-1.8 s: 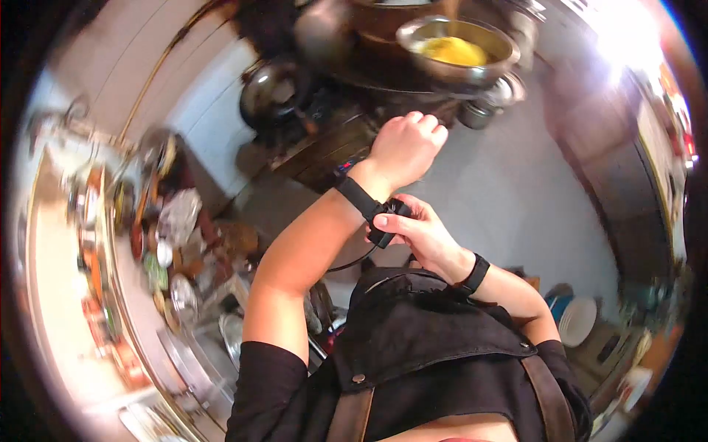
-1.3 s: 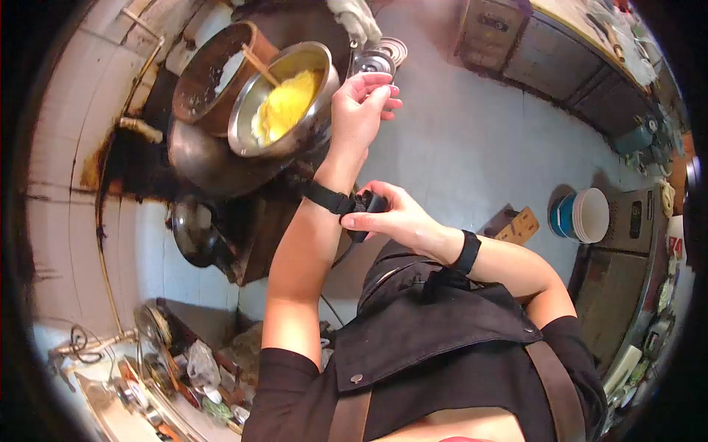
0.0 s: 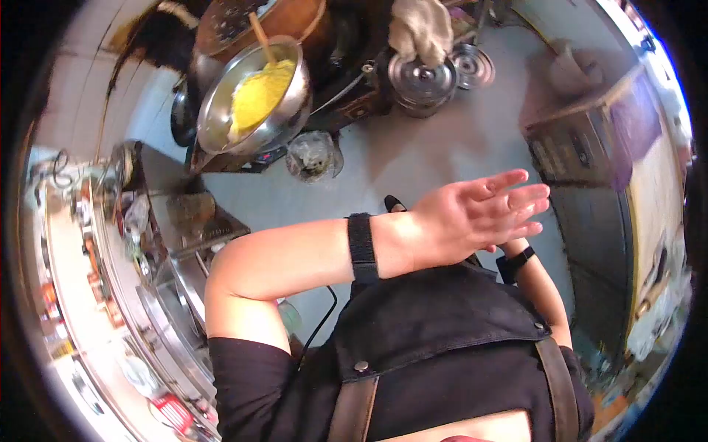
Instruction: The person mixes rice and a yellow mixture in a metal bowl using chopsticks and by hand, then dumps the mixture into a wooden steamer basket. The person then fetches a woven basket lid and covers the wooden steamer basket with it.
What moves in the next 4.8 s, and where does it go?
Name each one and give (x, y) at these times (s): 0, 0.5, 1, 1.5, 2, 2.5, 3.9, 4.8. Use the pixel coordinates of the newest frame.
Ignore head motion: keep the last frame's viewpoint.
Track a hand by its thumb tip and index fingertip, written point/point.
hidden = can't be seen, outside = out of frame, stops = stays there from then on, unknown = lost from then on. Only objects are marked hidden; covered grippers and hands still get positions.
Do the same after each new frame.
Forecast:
metal bowl of rice and yellow mixture: (256, 97) (256, 97) (256, 97) (256, 97) (256, 97) (253, 99) (258, 119) (291, 149)
pair of wooden chopsticks: (262, 39) (262, 39) (262, 39) (262, 39) (262, 39) hidden (266, 52) (295, 167)
left hand: (487, 193)/(526, 178) (321, 294)/(319, 291) (328, 252)/(329, 250) (302, 246)/(298, 241) (211, 157)/(203, 156) (218, 141)/(203, 142) (231, 171)/(233, 163) (233, 187)/(233, 181)
right hand: (467, 215)/(466, 196) (511, 226)/(512, 230) (475, 181)/(478, 185) (421, 128)/(424, 130) (280, 15)/(272, 13) (265, 49)/(262, 48) (258, 82)/(255, 81) (314, 162)/(315, 153)

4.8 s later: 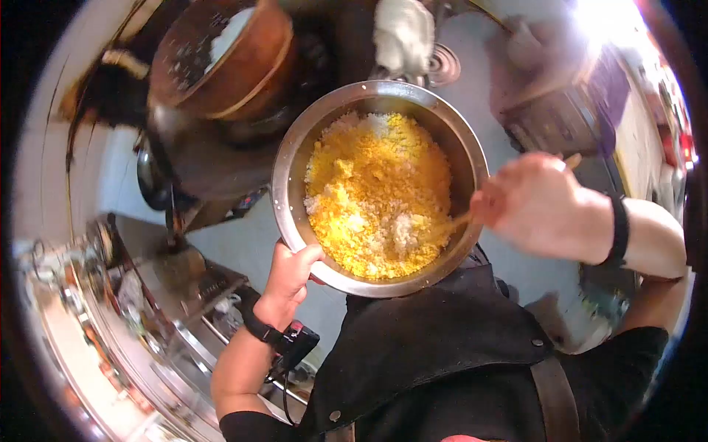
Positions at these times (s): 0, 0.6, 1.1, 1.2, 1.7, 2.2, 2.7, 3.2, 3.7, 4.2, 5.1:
metal bowl of rice and yellow mixture: (381, 188) (372, 202) (381, 221) (384, 239) (365, 228) (357, 234) (298, 160) (298, 158) (307, 150) (277, 312) (309, 292)
pair of wooden chopsticks: (470, 215) (441, 166) (421, 223) (427, 238) (415, 230) (356, 97) stops
left hand: (322, 247)/(319, 240) (301, 234)/(303, 225) (306, 259)/(307, 249) (305, 264)/(307, 255) (283, 273)/(283, 267) (291, 268)/(294, 258) (258, 237)/(245, 220) (254, 221)/(206, 209) (244, 235)/(203, 227) (240, 409)/(200, 406) (323, 402)/(303, 412)
right hand: (491, 207)/(489, 198) (472, 190)/(472, 188) (453, 268)/(454, 265) (451, 282)/(453, 278) (389, 281)/(391, 277) (492, 298)/(508, 287) (512, 2)/outside outside (360, 50)/(345, 35) (292, 78)/(267, 64) (246, 183)/(225, 174)

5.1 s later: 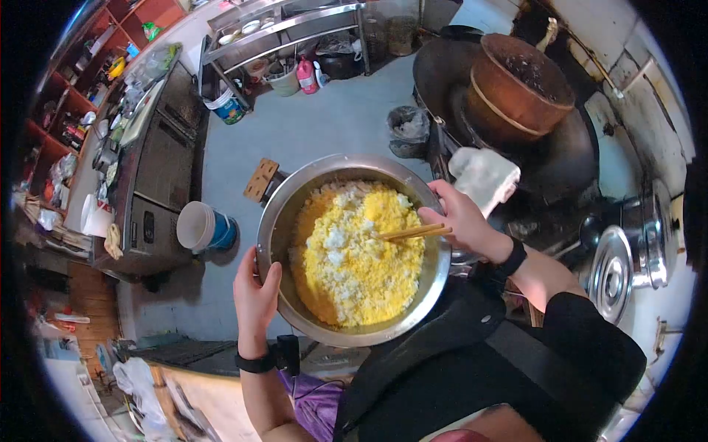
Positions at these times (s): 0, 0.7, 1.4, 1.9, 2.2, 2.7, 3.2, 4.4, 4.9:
metal bowl of rice and yellow mixture: (354, 250) (376, 256) (411, 228) (401, 193) (407, 198) (410, 199) (414, 223) (414, 225) (411, 234)
pair of wooden chopsticks: (415, 232) (415, 232) (415, 232) (450, 287) (461, 249) (389, 243) (421, 262) (385, 304) (511, 285)
left hand: (275, 262)/(258, 245) (307, 217)/(306, 180) (387, 170)/(406, 146) (339, 200)/(350, 196) (339, 200)/(351, 197) (343, 197)/(351, 196) (346, 198)/(345, 198) (346, 201)/(342, 201) (346, 202)/(342, 204)
right hand: (422, 208)/(426, 188) (447, 284)/(455, 276) (468, 312)/(507, 297) (442, 291)/(458, 285) (473, 264)/(477, 273) (394, 279)/(401, 280) (417, 267)/(417, 267) (377, 298)/(385, 298) (473, 263)/(481, 265)

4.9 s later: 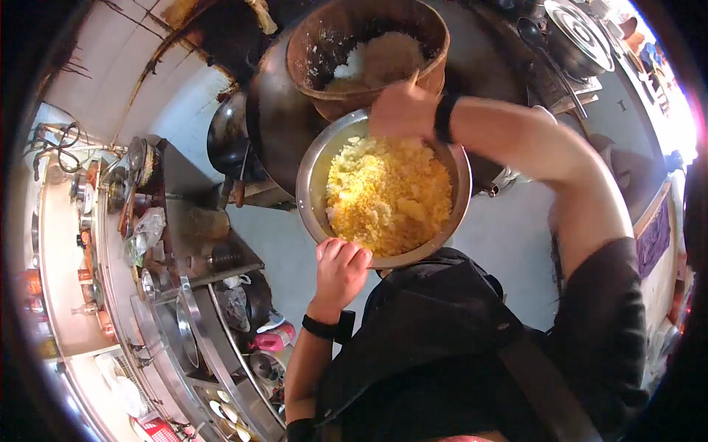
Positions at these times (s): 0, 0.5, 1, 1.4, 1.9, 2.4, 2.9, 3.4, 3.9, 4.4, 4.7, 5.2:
metal bowl of rice and yellow mixture: (384, 188) (384, 185) (387, 186) (383, 185) (384, 187) (381, 190) (384, 185) (383, 185) (366, 180) (366, 180) (366, 180) (373, 183)
pair of wooden chopsticks: (407, 94) (457, 142) (378, 146) (377, 174) (412, 150) (401, 126) (429, 110) (395, 109) (324, 204) (185, 357) hidden hidden
left hand: (365, 255)/(367, 255) (363, 256)/(362, 254) (357, 256)/(356, 255) (356, 257)/(353, 254) (356, 255)/(357, 253) (355, 258)/(356, 248) (367, 262)/(362, 252) (378, 270)/(369, 240) (334, 249)/(343, 249) (188, 352)/(196, 344) (193, 303)/(196, 293) (369, 264)/(361, 245)
right hand: (397, 131)/(397, 124) (451, 178)/(452, 174) (396, 143)/(396, 139) (380, 201)/(378, 198) (407, 186)/(409, 184) (397, 146)/(397, 142) (422, 125)/(426, 116) (416, 119)/(412, 139) (330, 153)/(327, 167) (357, 148)/(364, 152) (375, 177)/(374, 173) (350, 176)/(361, 153)

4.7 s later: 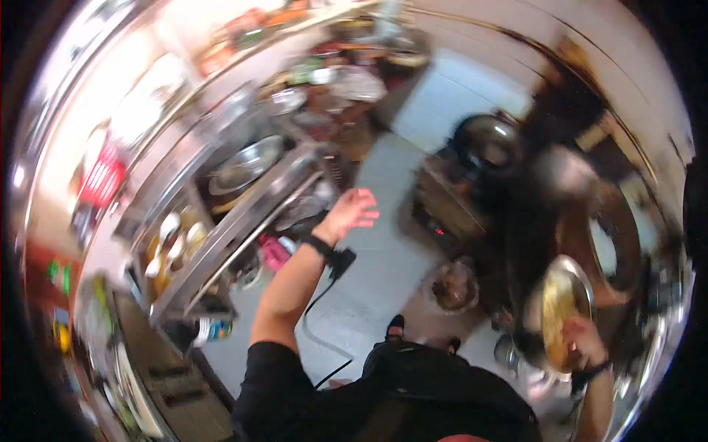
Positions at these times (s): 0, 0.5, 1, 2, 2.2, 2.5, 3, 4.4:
left hand: (367, 195)/(368, 188) (537, 363)/(546, 351) (538, 349)/(540, 347) (535, 334)/(539, 333) (535, 334)/(538, 333) (536, 333)/(538, 333) (536, 336)/(539, 334) (539, 341)/(543, 339)
right hand: (569, 325)/(566, 320) (557, 304)/(560, 294) (541, 323)/(536, 313) (549, 302)/(550, 287) (531, 300)/(528, 303) (538, 359)/(528, 333) (542, 315)/(540, 305) (539, 343)/(537, 325)

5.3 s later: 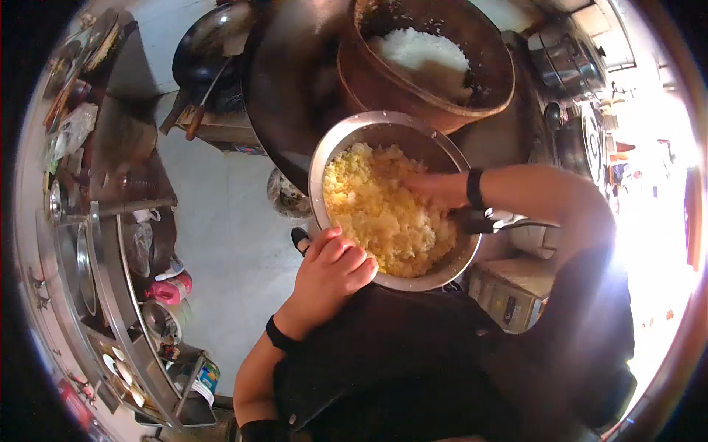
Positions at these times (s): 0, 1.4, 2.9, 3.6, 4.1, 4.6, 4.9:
metal bowl of rice and yellow mixture: (395, 201) (398, 203) (393, 205) (388, 208) (378, 200) (369, 203) (365, 204)
left hand: (361, 270)/(368, 262) (362, 268)/(368, 265) (357, 270)/(362, 265) (358, 277)/(363, 272) (345, 274)/(350, 279) (339, 280)/(343, 279) (336, 281)/(341, 279)
right hand: (401, 186)/(396, 199) (379, 162)/(371, 143) (385, 191)/(385, 165) (335, 184)/(345, 178) (424, 230)/(392, 210) (357, 180)/(365, 162) (377, 154)/(389, 144)

